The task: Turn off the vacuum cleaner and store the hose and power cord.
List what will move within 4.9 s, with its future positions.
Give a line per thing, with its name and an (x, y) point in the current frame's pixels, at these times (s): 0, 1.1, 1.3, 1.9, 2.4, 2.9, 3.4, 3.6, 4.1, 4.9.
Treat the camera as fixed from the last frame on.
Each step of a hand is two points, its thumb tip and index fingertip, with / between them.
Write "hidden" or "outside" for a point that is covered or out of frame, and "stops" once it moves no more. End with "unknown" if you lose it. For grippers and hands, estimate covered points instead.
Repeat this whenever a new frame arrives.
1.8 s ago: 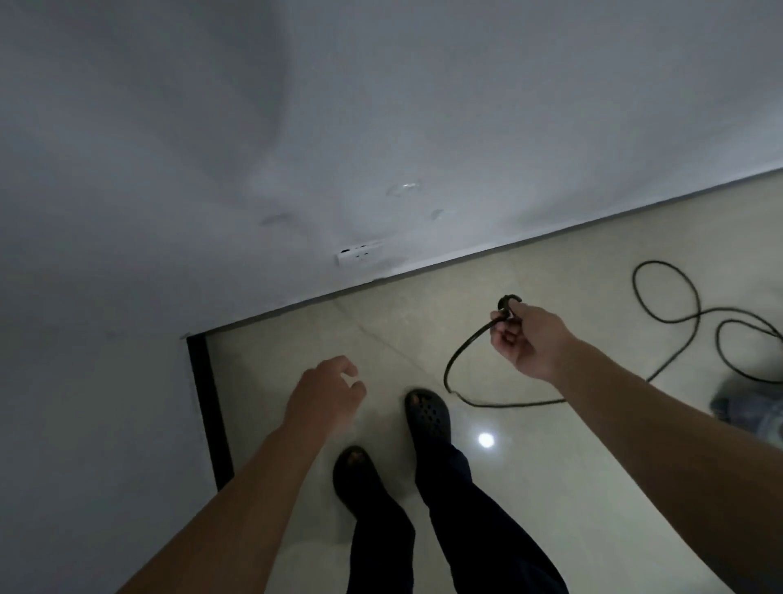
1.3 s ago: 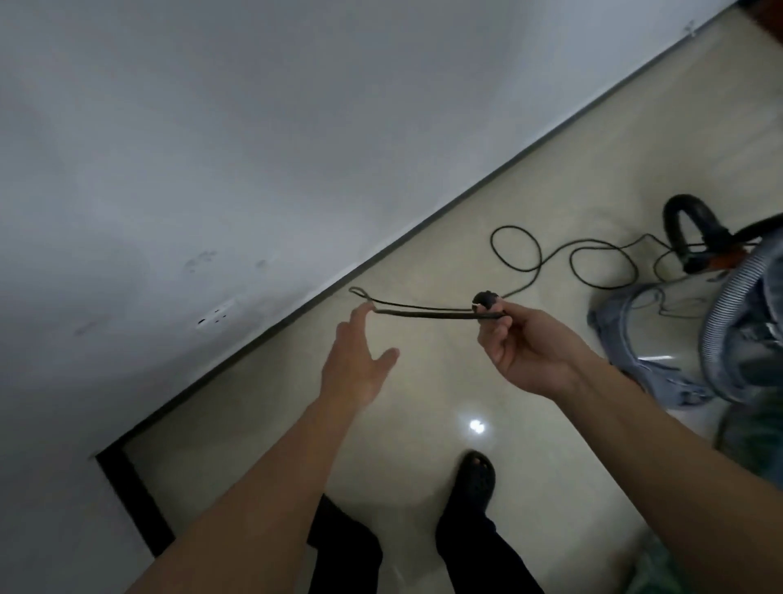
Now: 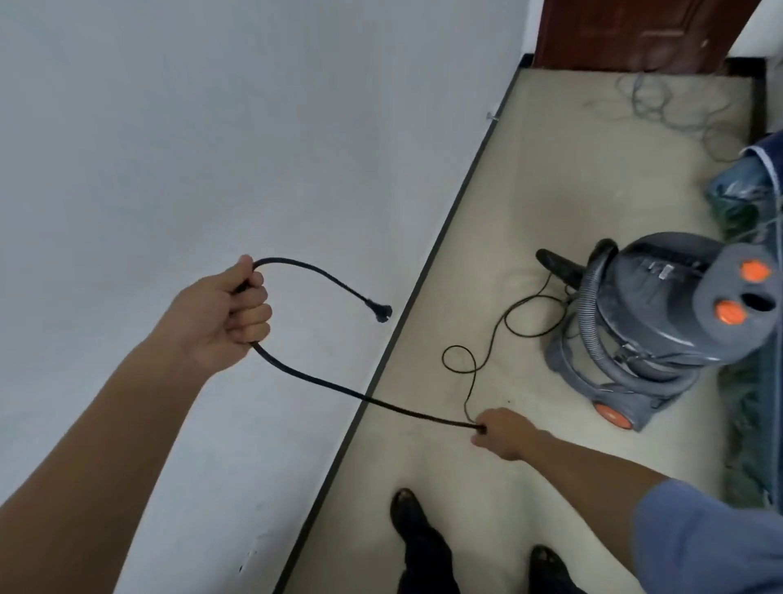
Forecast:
black power cord: (361, 396) (438, 175) (456, 161) (423, 58) (496, 61) (553, 15) outside outside outside outside
left hand: (252, 257)/(252, 282) (438, 158)/(444, 180) (448, 127)/(450, 126) outside (514, 41)/(513, 58) outside outside outside outside outside
right hand: (472, 437)/(481, 438) (471, 180)/(463, 189) (479, 199)/(488, 205) (626, 183)/(617, 200) (563, 42)/(550, 48) (598, 106)/(598, 114) (692, 35)/(675, 50) (721, 43)/(721, 51) (773, 4)/(756, 8) (776, 17)/(774, 28)

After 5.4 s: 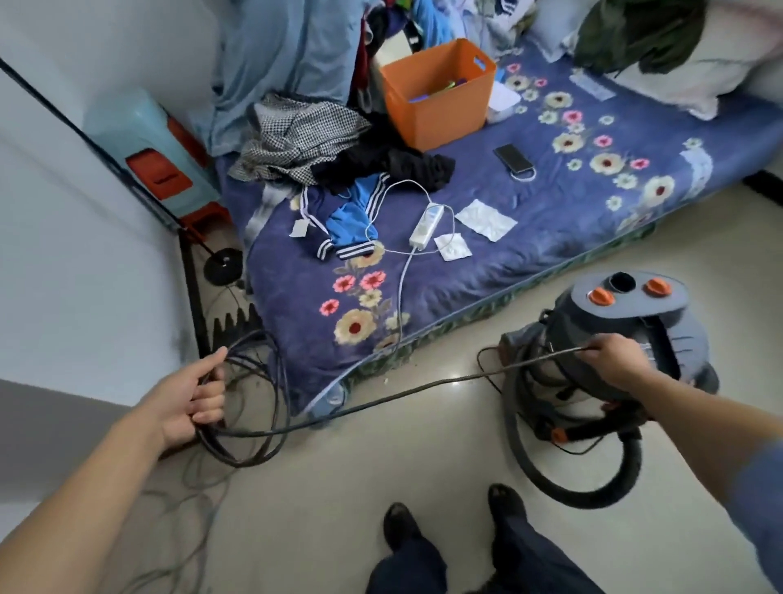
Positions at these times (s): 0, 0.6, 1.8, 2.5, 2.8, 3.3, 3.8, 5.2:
black power cord: (245, 404) (397, 387) (573, 323) (685, 297) (707, 307) (704, 353) (707, 390) (640, 359)
gray canister vacuum cleaner with hose: (618, 349) (618, 349) (618, 349) (618, 349) (618, 349) (618, 349) (618, 349) (593, 384)
left hand: (229, 350)/(219, 375) (407, 346)/(413, 365) (565, 277)/(556, 281) (657, 316)/(683, 310) (686, 332)/(689, 331) (690, 357)/(687, 357) (683, 403)/(679, 399) (649, 388)/(637, 392)
right hand: (577, 355)/(583, 360) (497, 372)/(480, 373) (768, 359)/(757, 387) (763, 271)/(747, 277) (779, 297)/(769, 301) (721, 380)/(680, 328) (721, 381)/(721, 369) (627, 335)/(606, 316)

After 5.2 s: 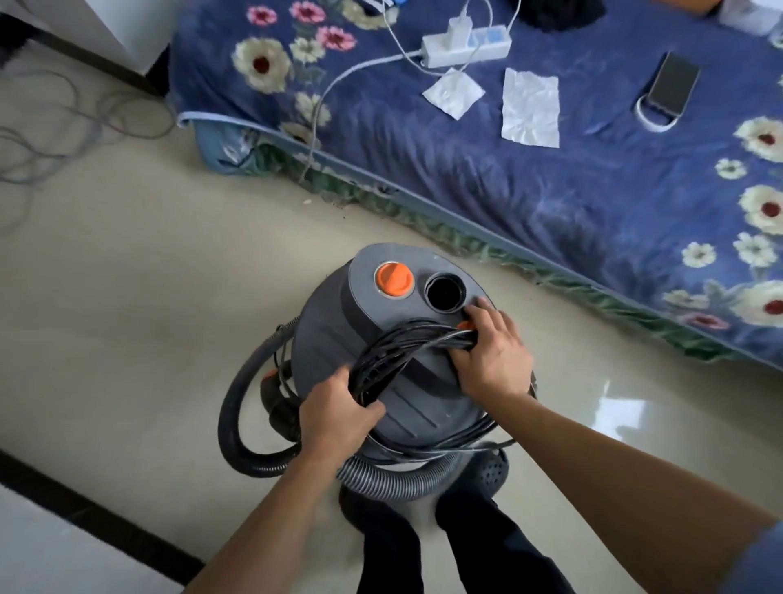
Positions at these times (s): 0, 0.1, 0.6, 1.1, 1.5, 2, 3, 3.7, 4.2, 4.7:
black power cord: (422, 374) (388, 366) (267, 352) (120, 291) (54, 227) outside outside outside outside outside
gray canister vacuum cleaner with hose: (394, 361) (368, 352) (285, 330) (179, 296) (148, 252) (89, 174) (103, 42) outside outside outside
left hand: (380, 400)/(363, 389) (346, 391)/(329, 379) (207, 353)/(195, 340) (81, 283)/(9, 257) (20, 265)/(25, 263) outside outside outside outside outside
right hand: (451, 342)/(466, 306) (415, 331)/(432, 297) (260, 301)/(224, 252) (109, 234)/(122, 215) (87, 187)/(122, 179) (9, 91)/(48, 91) outside outside outside outside

